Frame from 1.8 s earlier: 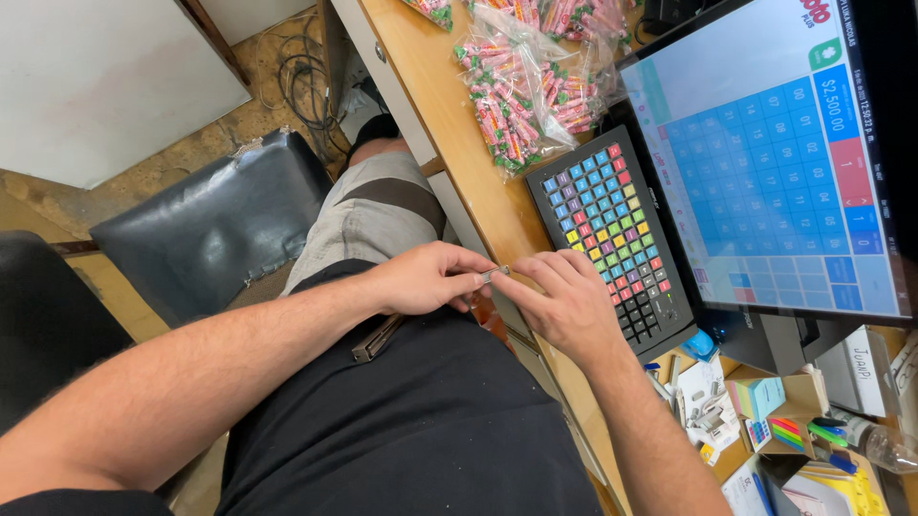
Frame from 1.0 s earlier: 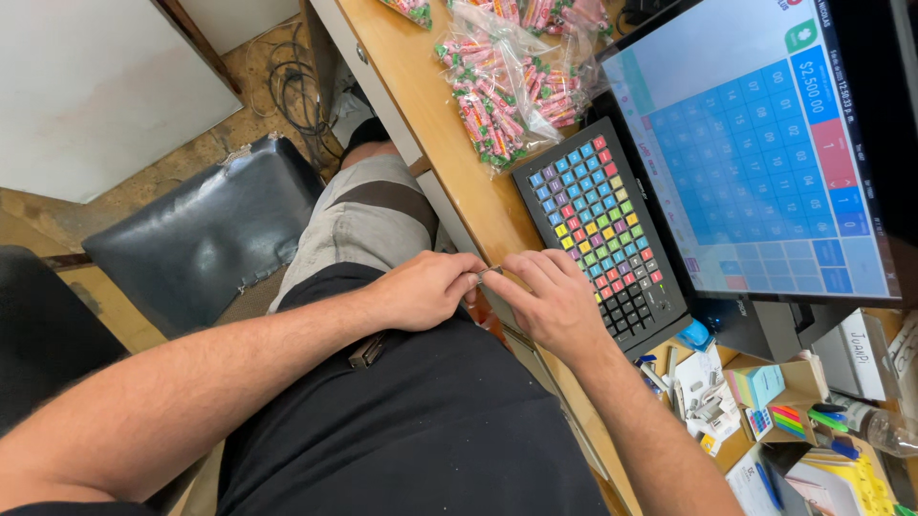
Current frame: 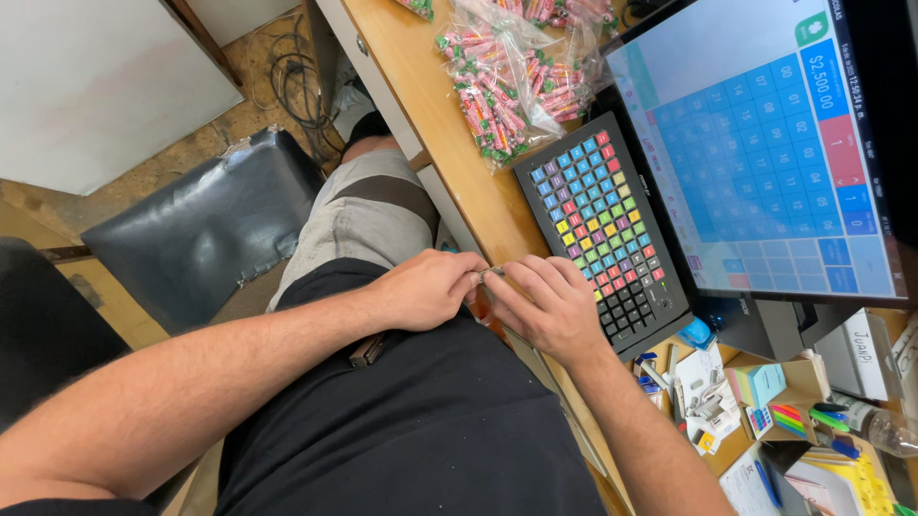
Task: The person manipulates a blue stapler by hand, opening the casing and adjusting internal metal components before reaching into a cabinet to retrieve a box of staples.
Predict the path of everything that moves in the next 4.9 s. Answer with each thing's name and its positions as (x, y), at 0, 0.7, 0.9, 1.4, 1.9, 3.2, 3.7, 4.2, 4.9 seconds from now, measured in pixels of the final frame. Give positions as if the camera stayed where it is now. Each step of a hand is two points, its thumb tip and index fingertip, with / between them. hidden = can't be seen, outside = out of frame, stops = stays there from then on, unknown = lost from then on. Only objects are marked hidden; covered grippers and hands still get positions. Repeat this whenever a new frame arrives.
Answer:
left hand: (476, 273)/(483, 278) (478, 276)/(484, 292) (476, 277)/(485, 286) (471, 277)/(478, 285) (464, 273)/(477, 285) (462, 282)/(470, 278) (478, 283)/(477, 284) (502, 276)/(474, 298) (485, 275)/(475, 294)
right hand: (500, 287)/(485, 276) (494, 279)/(494, 254) (493, 278)/(492, 260) (490, 274)/(484, 264) (488, 282)/(486, 255) (487, 283)/(489, 263) (522, 283)/(503, 254) (519, 282)/(504, 255) (489, 289)/(497, 254)

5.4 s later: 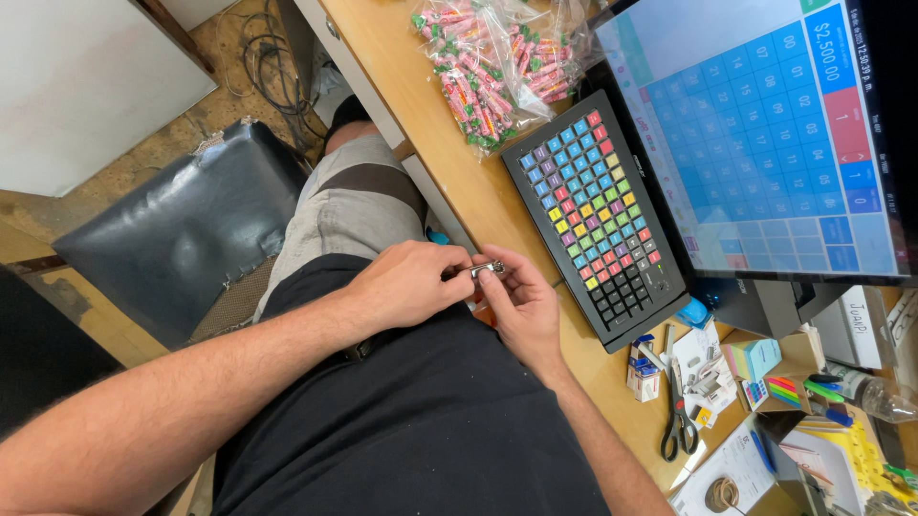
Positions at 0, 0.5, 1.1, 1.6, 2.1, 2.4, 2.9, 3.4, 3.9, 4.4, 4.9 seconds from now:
opened metal stapler: (482, 269) (482, 272) (479, 275) (486, 272) (485, 271) (486, 269) (486, 267) (517, 287) (493, 292) (482, 295) (504, 315)
left hand: (471, 271)/(462, 289) (467, 275)/(458, 294) (469, 279)/(464, 291) (471, 276)/(465, 290) (468, 275)/(466, 285) (474, 274)/(471, 283) (474, 270)/(473, 280) (506, 294)/(512, 287) (473, 308)/(481, 312) (464, 304)/(472, 313) (480, 330)/(480, 338)
right hand: (482, 277)/(487, 247) (473, 281)/(483, 249) (471, 281)/(472, 258) (488, 277)/(485, 256) (494, 277)/(502, 247) (493, 282)/(503, 251) (482, 277)/(495, 246) (503, 288)/(504, 275) (486, 294)/(470, 279) (468, 296)/(459, 279) (498, 317)/(478, 305)

